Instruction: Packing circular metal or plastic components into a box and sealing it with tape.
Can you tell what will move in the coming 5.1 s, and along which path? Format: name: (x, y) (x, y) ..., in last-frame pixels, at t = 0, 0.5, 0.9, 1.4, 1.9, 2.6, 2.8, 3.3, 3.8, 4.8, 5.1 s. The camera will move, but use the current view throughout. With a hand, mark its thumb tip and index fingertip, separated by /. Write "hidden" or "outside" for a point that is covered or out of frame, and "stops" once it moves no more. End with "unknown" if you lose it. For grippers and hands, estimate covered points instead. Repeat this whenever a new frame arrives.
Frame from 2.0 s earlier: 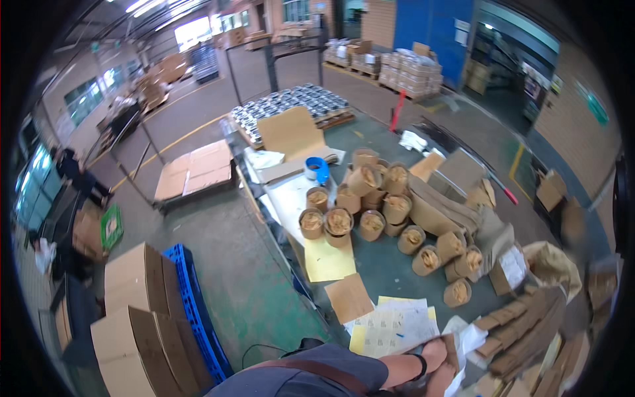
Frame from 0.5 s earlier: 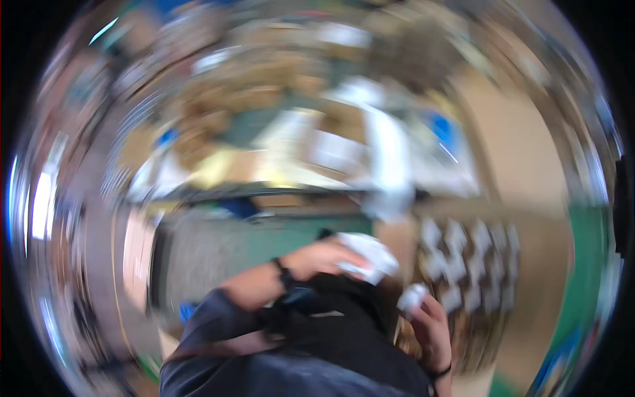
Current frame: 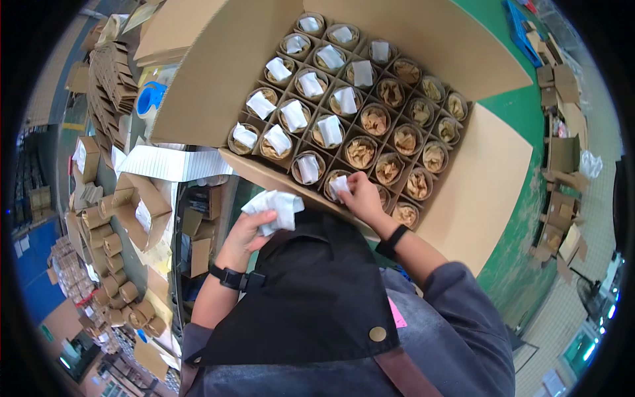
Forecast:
small open cardboard box: (139, 210) (139, 210) (139, 210) (139, 210) (139, 210) (139, 210) (139, 210) (139, 210) (139, 210) (153, 198) (143, 212)
bunch of white packets: (275, 208) (299, 191) (321, 188) (327, 166) (346, 152) hidden hidden hidden hidden hidden hidden
bunch of white packets: hidden hidden hidden hidden hidden hidden hidden hidden (145, 222) (166, 212) (113, 206)
small white packet: hidden (352, 169) (364, 161) stops
small white packet: hidden hidden hidden hidden hidden hidden (433, 171) (418, 72) hidden hidden hidden
left hand: (276, 213)/(284, 195) (313, 192)/(315, 181) (327, 189)/(334, 178) (320, 150)/(340, 143) (330, 136)/(349, 136) (409, 159)/(413, 164) (420, 160)/(422, 168) (263, 188)/(267, 184) (224, 219)/(223, 216) (171, 208)/(159, 199) (134, 202)/(124, 193)
right hand: (342, 193)/(352, 182) (342, 181)/(348, 165) (338, 188)/(340, 169) (365, 122)/(373, 113) (385, 103)/(395, 92) (403, 174)/(421, 160) (410, 164)/(422, 158) (415, 76)/(423, 76) (405, 75)/(411, 73) (162, 187)/(166, 187) (126, 208)/(117, 197)

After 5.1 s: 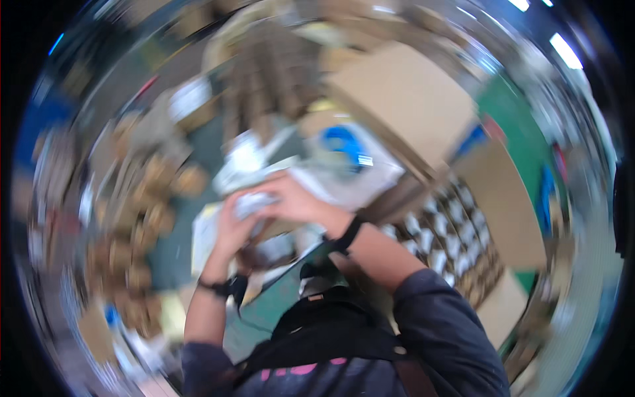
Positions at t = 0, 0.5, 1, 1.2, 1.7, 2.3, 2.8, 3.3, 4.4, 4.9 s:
bunch of white packets: (253, 204) (448, 285) (480, 279) (475, 280) (469, 291) (456, 294) hidden hidden hidden hidden
bunch of white packets: hidden hidden hidden hidden hidden hidden hidden (328, 254) (274, 249) (281, 253)
small white packet: hidden (478, 280) (486, 254) stops
left hand: (262, 215)/(252, 194) (431, 284)/(424, 275) (469, 281)/(464, 279) (468, 283)/(463, 276) (463, 291)/(456, 286) (451, 292)/(442, 287) (456, 285)/(442, 291) (417, 286)/(410, 282) (282, 256)/(266, 236) (279, 240)/(275, 216)
right hand: (263, 218)/(255, 197) (474, 277)/(474, 275) (472, 281)/(472, 270) (474, 277)/(479, 271) (465, 294)/(466, 286) (447, 303)/(451, 297) (439, 318)/(445, 307) (435, 318)/(445, 306) (287, 248)/(280, 243) (320, 253)/(318, 225)

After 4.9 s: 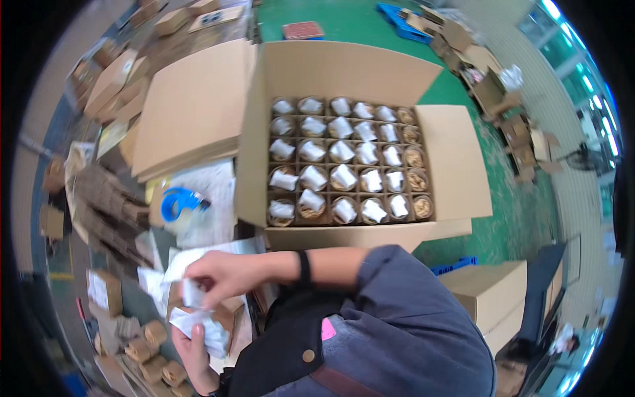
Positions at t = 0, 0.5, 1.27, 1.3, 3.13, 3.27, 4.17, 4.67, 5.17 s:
bunch of white packets: (200, 330) (349, 206) (412, 167) (412, 168) (404, 196) hidden hidden hidden hidden
small white packet: (192, 293) (430, 136) (406, 120) (406, 120) (406, 120) (406, 120) (406, 120) (406, 120) hidden
small white packet: hidden hidden (412, 159) (410, 160) (411, 139) (411, 139) (411, 139) (411, 139) hidden
small white packet: hidden hidden hidden hidden hidden (406, 198) (420, 212) hidden hidden
left hand: (195, 322)/(185, 307) (335, 202)/(337, 213) (406, 167)/(405, 175) (406, 165)/(407, 173) (396, 170)/(395, 184) (394, 174)/(398, 186) (352, 226)/(346, 227) outside outside/(327, 391)
right hand: (212, 309)/(192, 294) (430, 140)/(433, 137) (412, 159)/(407, 155) (410, 158)/(405, 153) (415, 188)/(419, 174) (411, 200)/(411, 182) (424, 216)/(425, 207) (396, 184)/(397, 176) (383, 170)/(385, 162)

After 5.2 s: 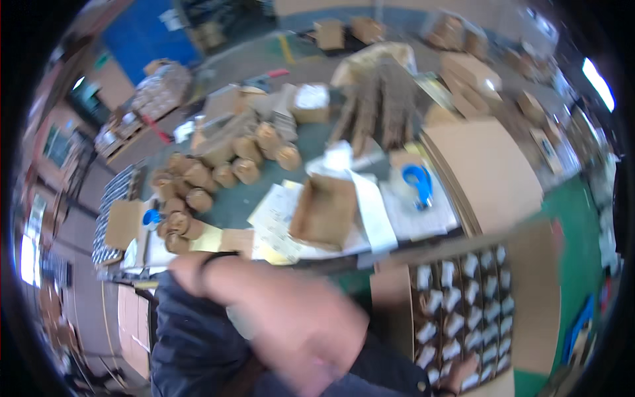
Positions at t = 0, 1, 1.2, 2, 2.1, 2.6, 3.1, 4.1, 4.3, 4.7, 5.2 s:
small open cardboard box: (323, 211) (248, 151) (303, 52) hidden hidden hidden hidden hidden hidden hidden hidden
long white label strip: (371, 208) (371, 208) (371, 208) (381, 200) (388, 206) (342, 230) (356, 152) (339, 210) (338, 215) (346, 226) (341, 248)
left hand: (305, 370)/(313, 345) (196, 303)/(192, 299) (205, 299)/(203, 295) (332, 190)/(336, 170) (337, 189)/(339, 167) (308, 212)/(309, 207) (302, 136)/(298, 128) (347, 256)/(356, 255) (346, 257)/(354, 257) (346, 266)/(360, 284) (366, 310)/(364, 289)
right hand: (457, 352)/(464, 351) (268, 118)/(271, 123) (316, 48)/(318, 51) (189, 177)/(166, 170) (175, 232)/(157, 220) (337, 239)/(357, 208) (352, 186)/(348, 177) (364, 282)/(366, 259) (364, 285)/(364, 263) (382, 302)/(380, 296) (415, 288)/(423, 276)

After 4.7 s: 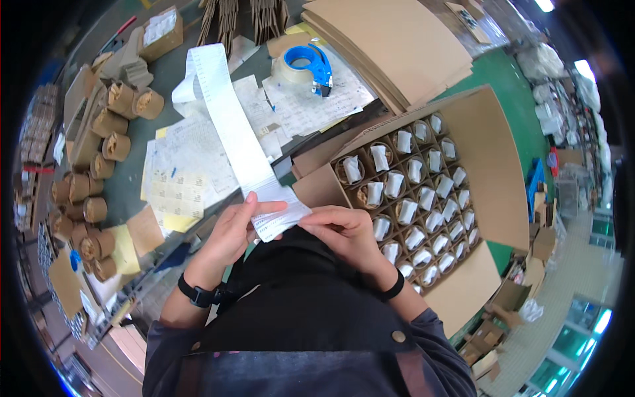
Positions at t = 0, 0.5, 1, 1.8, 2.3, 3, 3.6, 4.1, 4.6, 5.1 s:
long white label strip: (238, 139) (247, 166) (290, 157) (296, 148) (316, 167) (286, 164) (297, 160) (309, 153) (316, 156) (317, 172)
left hand: (251, 192)/(281, 204) (303, 230)/(291, 205) (330, 202)/(342, 204) (361, 203)/(351, 184) (374, 193)/(387, 198) (338, 192)/(340, 189) (337, 203)/(330, 187) (354, 208)/(349, 189) (357, 194)/(365, 194) (338, 216)/(331, 201)
right hand: (315, 220)/(310, 214) (354, 177)/(358, 162) (368, 207)/(361, 196) (384, 196)/(374, 176) (415, 200)/(411, 195) (409, 166)/(410, 160) (537, 191)/(533, 179) (449, 190)/(449, 163) (398, 202)/(395, 196) (419, 135)/(424, 128)

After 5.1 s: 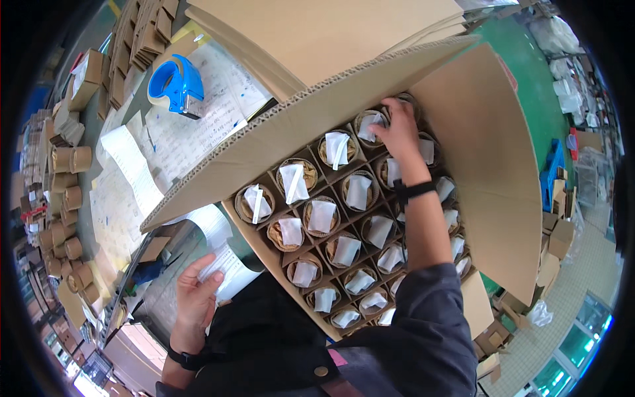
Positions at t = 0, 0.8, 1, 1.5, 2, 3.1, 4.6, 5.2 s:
long white label strip: (203, 218) (201, 222) (207, 218) (205, 216) (209, 219) (164, 232) (193, 243) (203, 234)
left hand: (222, 276)/(217, 256) (225, 254)/(259, 253) (227, 244)/(266, 248) (226, 237)/(263, 234) (232, 253)/(239, 240) (194, 280)/(221, 278) (237, 292)/(258, 288) (251, 302)/(240, 274)
right hand: (375, 130)/(384, 119) (286, 267)/(279, 260) (297, 264)/(291, 257) (329, 236)/(327, 230) (402, 117)/(413, 104) (286, 271)/(284, 260) (275, 306)/(267, 294) (332, 209)/(341, 190)

